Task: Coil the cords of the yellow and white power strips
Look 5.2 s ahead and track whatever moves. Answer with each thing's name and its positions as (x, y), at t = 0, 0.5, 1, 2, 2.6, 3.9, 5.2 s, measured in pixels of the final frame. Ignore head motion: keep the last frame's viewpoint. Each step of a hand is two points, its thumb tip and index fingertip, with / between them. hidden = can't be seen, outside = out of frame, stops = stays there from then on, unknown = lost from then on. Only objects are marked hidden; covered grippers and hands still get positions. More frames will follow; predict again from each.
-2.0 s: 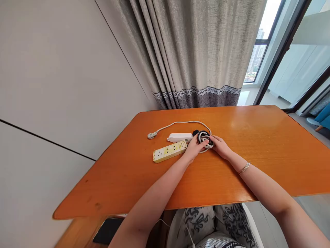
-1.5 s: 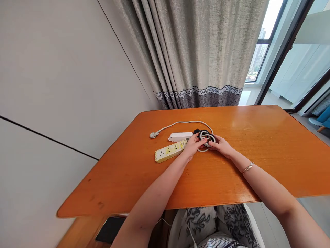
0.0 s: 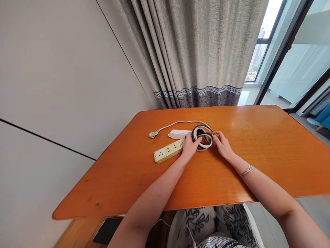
yellow power strip with black cord: (169, 151) (169, 151) (171, 151) (168, 153) (164, 153) (192, 140) (191, 151)
white power strip with white cord: (179, 134) (180, 134) (183, 135) (180, 136) (172, 140) (182, 143) hidden
left hand: (203, 138)/(196, 134) (200, 133)/(197, 133) (213, 145)/(209, 137) (197, 141)/(202, 135) (192, 134)/(194, 128) (187, 102)/(187, 101) (193, 109)/(191, 107)
right hand: (212, 135)/(211, 135) (213, 134)/(211, 133) (216, 132)/(216, 132) (242, 121)/(242, 119) (246, 122)/(243, 117) (219, 119)/(214, 121) (244, 97)/(236, 98)

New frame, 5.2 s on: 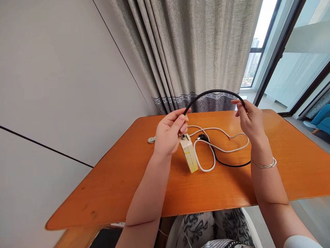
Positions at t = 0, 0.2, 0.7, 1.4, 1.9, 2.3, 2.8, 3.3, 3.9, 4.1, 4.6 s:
yellow power strip with black cord: (189, 154) (193, 155) (191, 151) (198, 162) (199, 164) (198, 164) (195, 163) (191, 160) (192, 158) (193, 160) (192, 164)
left hand: (190, 115)/(188, 113) (192, 114)/(191, 118) (179, 107)/(180, 111) (214, 129)/(212, 133) (203, 118)/(205, 134) (204, 119)/(204, 135) (178, 106)/(180, 129) (156, 102)/(164, 125) (175, 114)/(185, 134) (183, 126)/(192, 138) (196, 133)/(203, 139)
right hand: (238, 103)/(231, 103) (222, 114)/(220, 111) (208, 146)/(211, 146) (209, 144)/(212, 137) (217, 123)/(214, 120) (217, 122)/(212, 120) (216, 123)/(207, 115) (225, 114)/(221, 110) (205, 142)/(197, 131) (200, 148)/(193, 136) (196, 141)/(202, 114)

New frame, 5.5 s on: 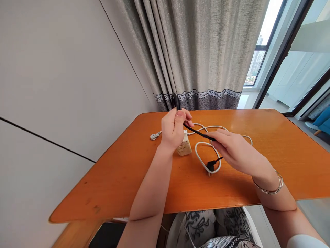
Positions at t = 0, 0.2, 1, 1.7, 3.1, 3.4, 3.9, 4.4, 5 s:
yellow power strip with black cord: (184, 145) (187, 153) (203, 176) (195, 171) (199, 154) (198, 155) (203, 179) (203, 172) (206, 169)
left hand: (181, 110)/(187, 121) (190, 111)/(190, 128) (200, 112)/(194, 135) (205, 113)/(200, 135) (206, 143)/(205, 148) (199, 141)/(201, 146) (195, 112)/(195, 136) (199, 116)/(201, 124) (205, 119)/(216, 117)
right hand: (212, 143)/(200, 138) (219, 134)/(207, 130) (216, 124)/(208, 108) (216, 124)/(214, 128) (211, 149)/(204, 149) (211, 140)/(200, 148) (216, 123)/(214, 120) (218, 116)/(221, 123) (228, 110)/(230, 118)

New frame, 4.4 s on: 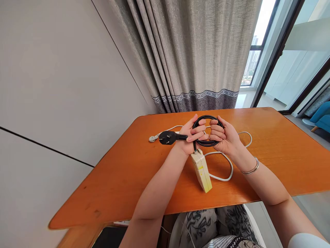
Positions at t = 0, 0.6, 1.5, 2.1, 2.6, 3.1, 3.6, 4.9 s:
yellow power strip with black cord: (202, 171) (203, 169) (199, 166) (194, 166) (190, 166) (189, 155) (200, 162) (211, 119)
left hand: (196, 116)/(198, 124) (203, 119)/(213, 117) (199, 112)/(210, 125) (205, 124)/(209, 121) (206, 113)/(202, 127) (172, 101)/(176, 118) (165, 98)/(170, 118) (201, 115)/(204, 119)
right hand: (216, 116)/(218, 123) (225, 109)/(227, 117) (224, 104)/(225, 118) (222, 105)/(222, 119) (220, 109)/(217, 122) (204, 129)/(203, 117) (200, 147)/(193, 145) (210, 121)/(207, 119)

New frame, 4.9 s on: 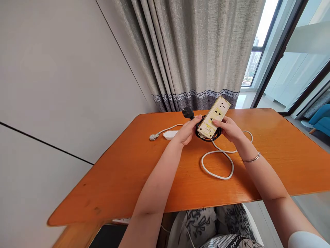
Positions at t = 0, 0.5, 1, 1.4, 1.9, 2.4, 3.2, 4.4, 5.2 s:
yellow power strip with black cord: (214, 118) (261, 111) (258, 119) (258, 122) (258, 122) (260, 125) stops
white power strip with white cord: (170, 135) (170, 135) (170, 135) (170, 135) (170, 135) (170, 135) (172, 138) (186, 146) (196, 157)
left hand: (203, 114)/(206, 118) (206, 119)/(204, 117) (211, 124)/(210, 124) (216, 130)/(214, 129) (218, 134)/(216, 132) (220, 140)/(219, 137) (209, 144)/(209, 141) (196, 113)/(194, 116) (210, 125)/(215, 129)
right hand: (212, 121)/(209, 118) (256, 110)/(258, 112) (253, 120)/(256, 124) (255, 122)/(266, 126) (254, 125)/(255, 127) (246, 129)/(247, 128) (227, 129)/(225, 135) (213, 128)/(211, 127) (209, 131)/(209, 126)

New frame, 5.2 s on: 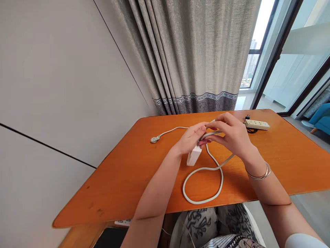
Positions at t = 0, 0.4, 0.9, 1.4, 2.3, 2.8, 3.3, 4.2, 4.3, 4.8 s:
white power strip with white cord: (194, 156) (191, 159) (190, 167) (194, 163) (188, 137) (183, 138) (198, 154) (199, 164) (200, 165) (202, 169)
left hand: (207, 126)/(213, 130) (209, 132)/(206, 142) (210, 127)/(210, 139) (186, 109)/(186, 128) (142, 105)/(157, 116) (165, 101)/(170, 115) (212, 124)/(207, 134) (207, 127)/(207, 139) (207, 129)/(208, 140) (210, 125)/(213, 137)
right hand: (207, 132)/(207, 127) (215, 129)/(212, 128) (212, 129)/(213, 132) (216, 121)/(211, 116) (206, 141)/(200, 124) (209, 142)/(207, 142) (208, 139)/(211, 136) (216, 124)/(214, 130) (219, 121)/(215, 128) (220, 116)/(218, 122)

